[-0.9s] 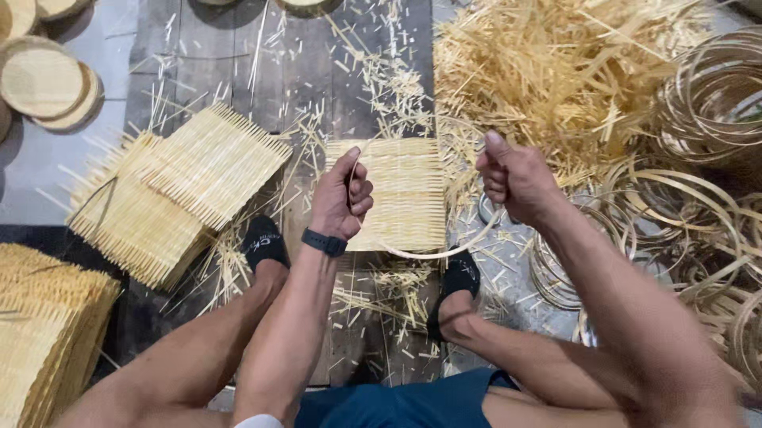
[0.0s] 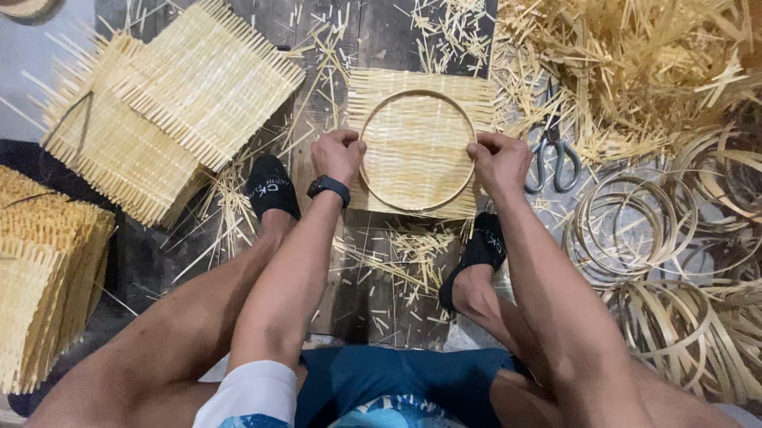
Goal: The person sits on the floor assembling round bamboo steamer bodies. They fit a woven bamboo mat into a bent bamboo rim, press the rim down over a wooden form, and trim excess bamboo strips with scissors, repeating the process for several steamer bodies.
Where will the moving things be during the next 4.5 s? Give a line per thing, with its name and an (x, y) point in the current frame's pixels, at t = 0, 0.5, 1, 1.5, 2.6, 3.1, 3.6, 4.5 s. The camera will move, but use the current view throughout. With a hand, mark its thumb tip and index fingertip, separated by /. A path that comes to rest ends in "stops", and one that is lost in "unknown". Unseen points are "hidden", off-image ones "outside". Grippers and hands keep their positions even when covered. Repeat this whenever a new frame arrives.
woven bamboo mat: (418, 144) (418, 144) (418, 144) (426, 139) (414, 163) (413, 153) (409, 154) (415, 159)
large metal scissors: (551, 140) (551, 140) (551, 140) (551, 140) (551, 140) (551, 140) (542, 144) (480, 198)
square brown block: hidden hidden hidden hidden hidden hidden (402, 150) (419, 159)
left hand: (360, 143)/(354, 136) (361, 140)/(356, 135) (358, 148)/(350, 142) (420, 92)/(420, 96) (415, 92)/(404, 109) (422, 103)/(401, 108) (389, 196)/(382, 159) (420, 191)/(417, 121)
right hand: (473, 147)/(478, 139) (473, 144)/(480, 138) (462, 142)/(475, 126) (387, 211)/(388, 169) (459, 112)/(456, 137) (555, 99)/(569, 102) (525, 173)/(554, 155) (461, 189)/(464, 209)

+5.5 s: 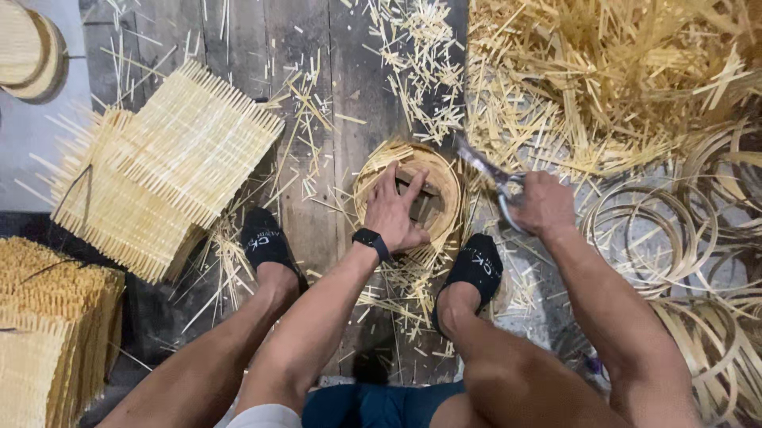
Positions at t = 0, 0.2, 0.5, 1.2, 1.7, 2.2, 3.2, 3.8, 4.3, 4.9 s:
round bamboo rim: (408, 199) (410, 205) (407, 200) (410, 205) (407, 202) (405, 204) (400, 202) (400, 208) (400, 210) (401, 215)
woven bamboo mat: (408, 199) (410, 205) (407, 200) (410, 205) (407, 202) (405, 204) (400, 202) (400, 208) (400, 210) (401, 215)
large metal scissors: (498, 178) (471, 182) (479, 183) (468, 182) (464, 176) (475, 179) (474, 179) (471, 182) (472, 180) (549, 176)
square brown block: (413, 200) (415, 204) (407, 197) (411, 208) (409, 202) (402, 203) (402, 200) (404, 210) (406, 215) (412, 222)
left hand: (422, 234)/(424, 168) (415, 247)/(431, 179) (448, 210)/(408, 172) (422, 236)/(432, 195) (441, 210)/(394, 173) (435, 233)/(414, 175) (434, 210)/(409, 173) (427, 237)/(429, 187) (416, 248)/(438, 208) (388, 174)/(375, 164)
right hand: (501, 196)/(525, 184) (483, 201)/(510, 185) (487, 204)/(514, 186) (481, 198)/(507, 174) (473, 200)/(499, 175) (491, 188)/(508, 175) (483, 201)/(505, 178) (483, 196)/(503, 181) (485, 195)/(506, 173) (529, 207)/(571, 191)

